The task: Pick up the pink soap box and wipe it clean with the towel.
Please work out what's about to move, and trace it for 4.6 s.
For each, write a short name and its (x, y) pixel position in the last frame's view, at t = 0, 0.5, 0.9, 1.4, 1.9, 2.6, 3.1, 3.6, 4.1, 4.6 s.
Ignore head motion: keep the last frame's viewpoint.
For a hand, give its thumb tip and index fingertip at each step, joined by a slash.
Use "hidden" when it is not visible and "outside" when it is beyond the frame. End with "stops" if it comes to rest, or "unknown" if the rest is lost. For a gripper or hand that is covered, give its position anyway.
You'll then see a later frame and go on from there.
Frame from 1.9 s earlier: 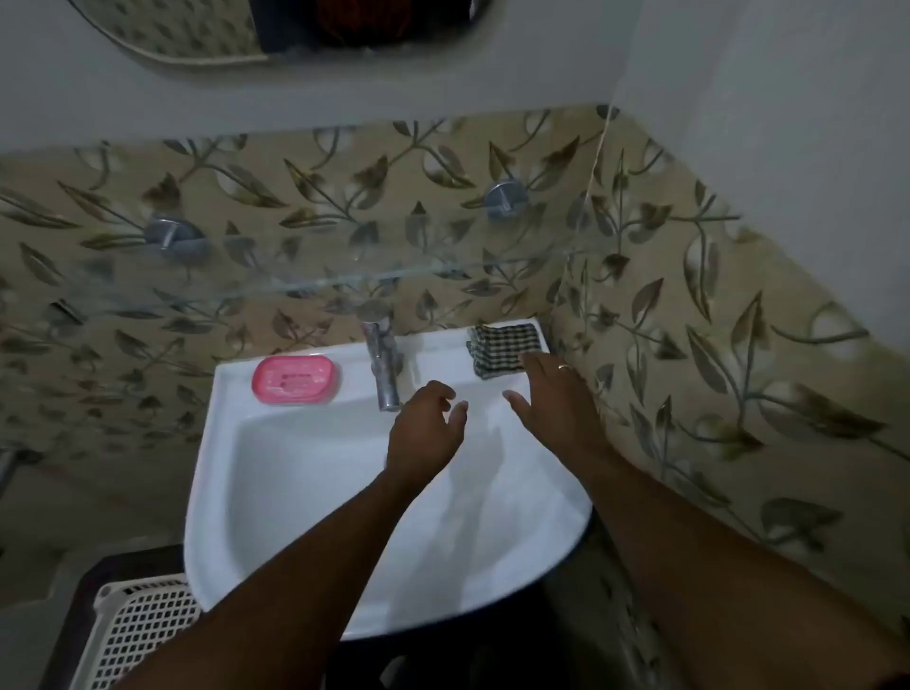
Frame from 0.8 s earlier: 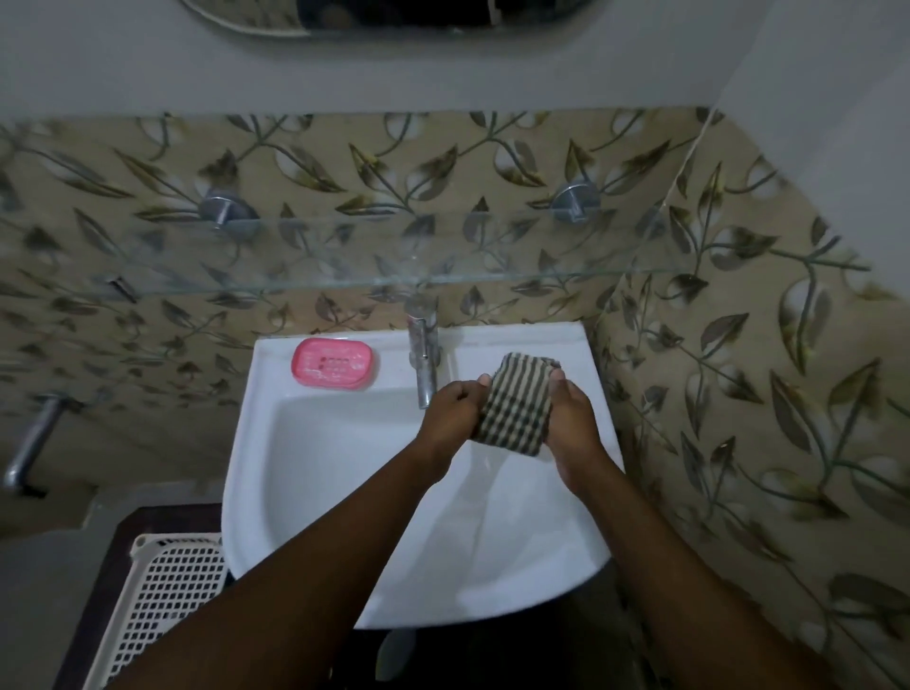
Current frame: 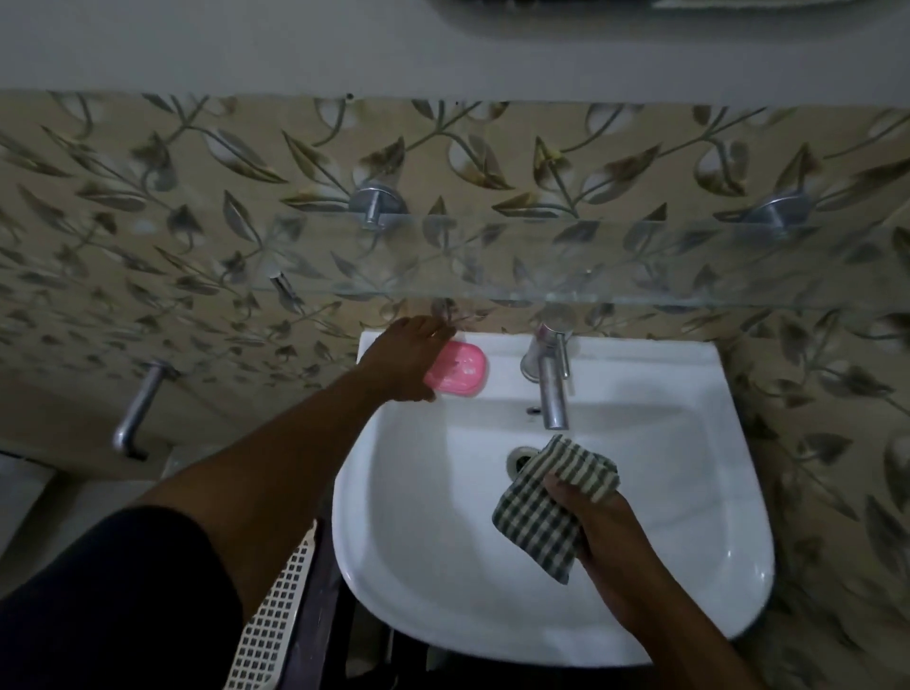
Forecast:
pink soap box: (451, 368) (456, 365) (452, 360) (512, 440) (539, 462) (541, 495) (544, 507) (539, 517) (520, 508) (515, 502)
green and white checkered towel: (552, 505) (562, 498) (566, 487) (589, 479) (616, 532) (610, 510) (576, 493) (557, 512) (545, 541) (543, 536)
left hand: (427, 404)/(444, 333) (434, 398)/(450, 339) (432, 391)/(448, 329) (499, 488)/(528, 375) (440, 418)/(521, 412) (483, 427)/(580, 437) (499, 434)/(594, 451) (500, 438)/(591, 457) (484, 438)/(582, 471) (479, 434)/(572, 459)
right hand: (548, 485)/(542, 472) (559, 479)/(556, 467) (562, 467)/(560, 456) (579, 435)/(576, 431) (609, 494)/(594, 474) (584, 465)/(595, 454) (569, 452)/(586, 452) (536, 489)/(540, 470) (536, 525)/(526, 494) (530, 532)/(532, 490)

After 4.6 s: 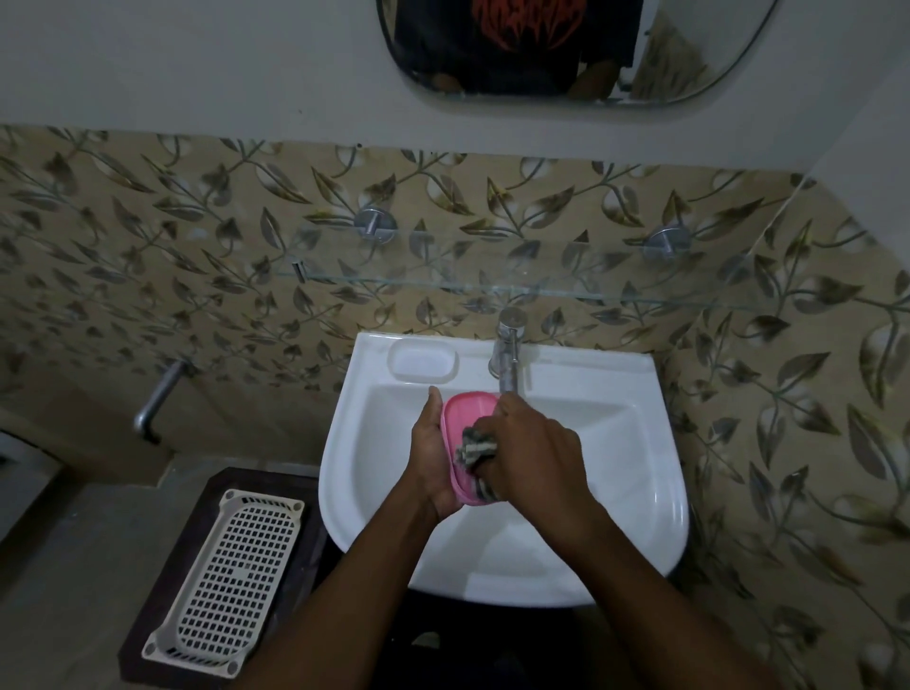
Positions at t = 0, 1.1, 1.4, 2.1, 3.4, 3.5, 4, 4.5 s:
pink soap box: (464, 445) (452, 430) (459, 432) (449, 424) (464, 442) (464, 443) (470, 449) (475, 468)
green and white checkered towel: (476, 455) (463, 438) (476, 479) (464, 479) (502, 457) (503, 468) (505, 471) (499, 466)
left hand: (437, 387)/(508, 411) (427, 376)/(489, 395) (422, 378)/(481, 394) (408, 383)/(468, 389) (420, 396)/(478, 398) (420, 397)/(479, 399) (428, 397)/(486, 408) (448, 414)/(505, 427)
right hand: (467, 451)/(472, 425) (446, 421)/(464, 405) (450, 468)/(482, 433) (443, 470)/(475, 434) (483, 451)/(515, 445) (488, 456)/(518, 454) (493, 453)/(519, 451) (491, 434)/(506, 427)

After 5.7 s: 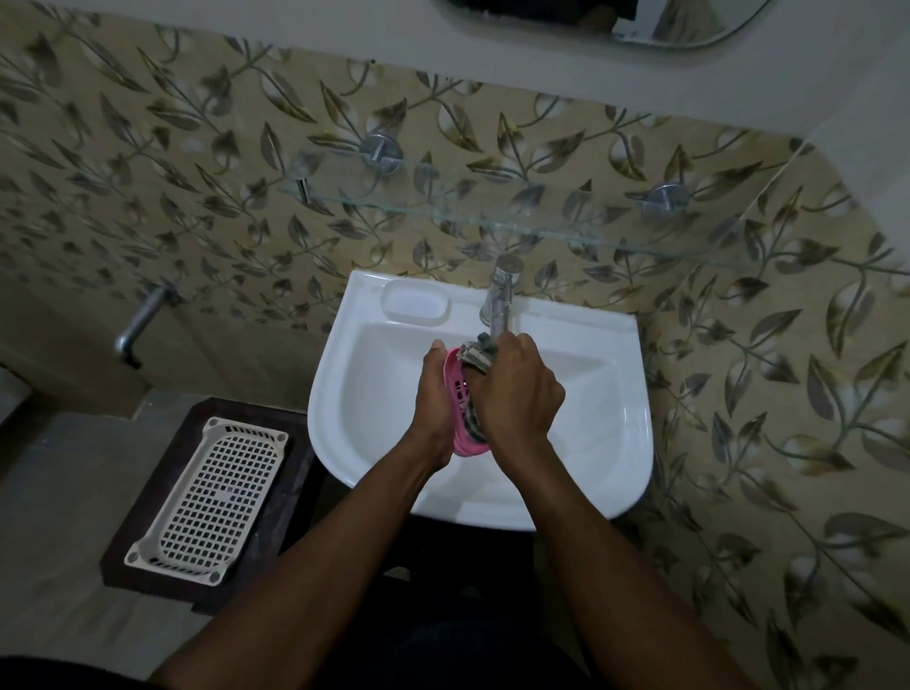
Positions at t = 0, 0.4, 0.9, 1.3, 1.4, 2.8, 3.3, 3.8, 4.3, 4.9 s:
pink soap box: (461, 404) (457, 401) (458, 373) (484, 363) (484, 359) (445, 356) (440, 351) (427, 339) (450, 338) (467, 337)
green and white checkered towel: (476, 377) (484, 403) (526, 444) (525, 419) (527, 411) (473, 396) (468, 383) (453, 392) (500, 388) (532, 291)
left hand: (442, 348)/(493, 359) (432, 349)/(480, 371) (427, 314)/(477, 334) (444, 315)/(464, 334) (463, 329)/(477, 340) (466, 332)/(469, 354) (458, 324)/(454, 343) (435, 306)/(438, 330) (467, 324)/(472, 327) (472, 340)/(470, 333)
right hand: (473, 353)/(495, 346) (474, 391)/(498, 388) (516, 391)/(513, 407) (502, 389)/(524, 398) (499, 389)/(526, 393) (478, 424)/(461, 372) (471, 417)/(458, 360) (455, 424)/(444, 363) (483, 359)/(507, 341) (532, 294)/(522, 238)

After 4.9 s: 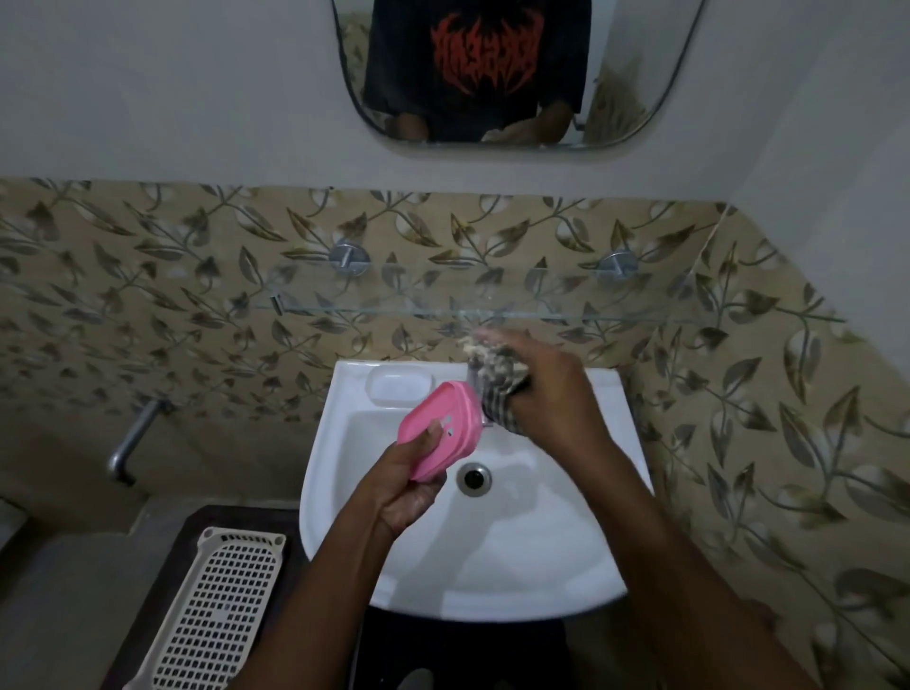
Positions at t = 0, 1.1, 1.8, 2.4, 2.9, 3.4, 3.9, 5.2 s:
pink soap box: (441, 430) (455, 418) (446, 457) (424, 423) (430, 427) (440, 434) (419, 423) (438, 410)
green and white checkered towel: (495, 380) (503, 399) (511, 428) (452, 463) (467, 429) (471, 441) (459, 450) (487, 407)
left hand: (440, 438)/(447, 421) (463, 414)/(466, 409) (480, 422)/(474, 430) (433, 399)/(453, 420) (432, 392)/(458, 406) (442, 401)/(446, 420) (413, 389)/(428, 421) (445, 388)/(438, 391)
right hand: (495, 382)/(478, 332) (485, 374)/(472, 356) (467, 394)/(473, 389) (432, 488)/(433, 423) (452, 413)/(454, 399) (450, 442)/(463, 410) (434, 462)/(451, 408) (467, 398)/(476, 371)

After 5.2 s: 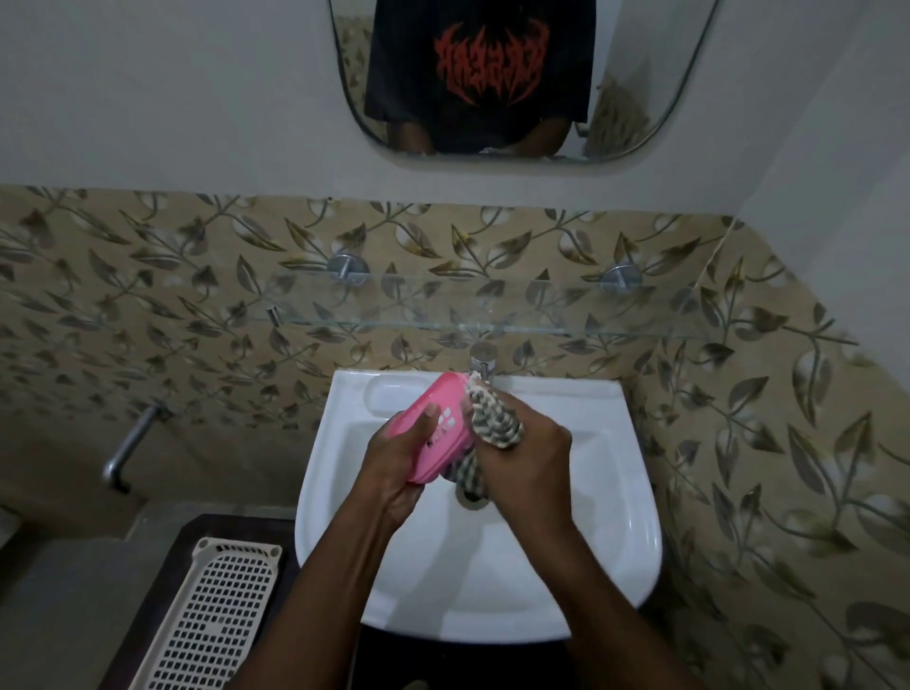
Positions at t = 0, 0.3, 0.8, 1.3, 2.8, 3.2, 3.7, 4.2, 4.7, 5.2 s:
pink soap box: (437, 427) (453, 455) (452, 436) (444, 455) (447, 468) (435, 444) (445, 431) (454, 452) (447, 456) (455, 451)
green and white checkered towel: (486, 428) (509, 433) (505, 478) (481, 476) (519, 535) (502, 537) (455, 532) (480, 435) (444, 475) (464, 515)
left hand: (444, 405)/(436, 406) (457, 433)/(444, 436) (414, 414)/(433, 390) (421, 397)/(448, 390) (419, 388)/(464, 426) (397, 385)/(443, 389) (412, 389)/(470, 418) (437, 412)/(492, 414) (435, 422)/(489, 432) (431, 417)/(483, 434)
right hand: (465, 419)/(476, 390) (473, 395)/(480, 401) (502, 415)/(508, 434) (471, 481)/(481, 451) (478, 492)/(484, 481) (475, 483)/(479, 474) (456, 538)/(436, 486) (472, 404)/(472, 389) (443, 466)/(431, 440) (463, 554)/(444, 485)

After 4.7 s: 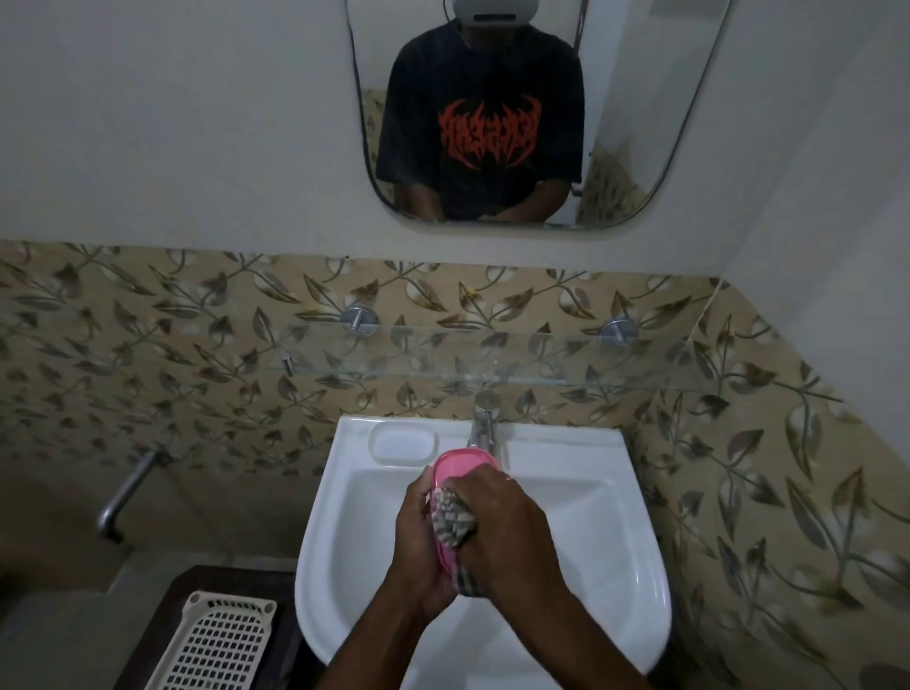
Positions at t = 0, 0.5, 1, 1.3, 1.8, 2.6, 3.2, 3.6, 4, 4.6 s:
pink soap box: (455, 506) (463, 502) (465, 493) (458, 492) (455, 496) (452, 501) (449, 485) (447, 475) (456, 480) (477, 497)
green and white checkered towel: (454, 526) (473, 568) (461, 560) (456, 548) (467, 541) (468, 531) (461, 572) (460, 563) (489, 496) (493, 461)
left hand: (443, 472)/(496, 482) (439, 467)/(490, 484) (440, 460)/(493, 481) (435, 456)/(484, 472) (438, 459)/(489, 472) (445, 460)/(492, 473) (417, 454)/(473, 463) (415, 447)/(477, 449) (421, 453)/(466, 450) (436, 460)/(486, 464)
right hand: (452, 517)/(441, 491) (472, 610)/(452, 537) (484, 611)/(457, 540) (473, 595)/(455, 531) (464, 505)/(455, 488) (463, 509)/(451, 495) (457, 563)/(447, 537) (452, 550)/(446, 528) (480, 489)/(484, 468) (500, 454)/(495, 452)

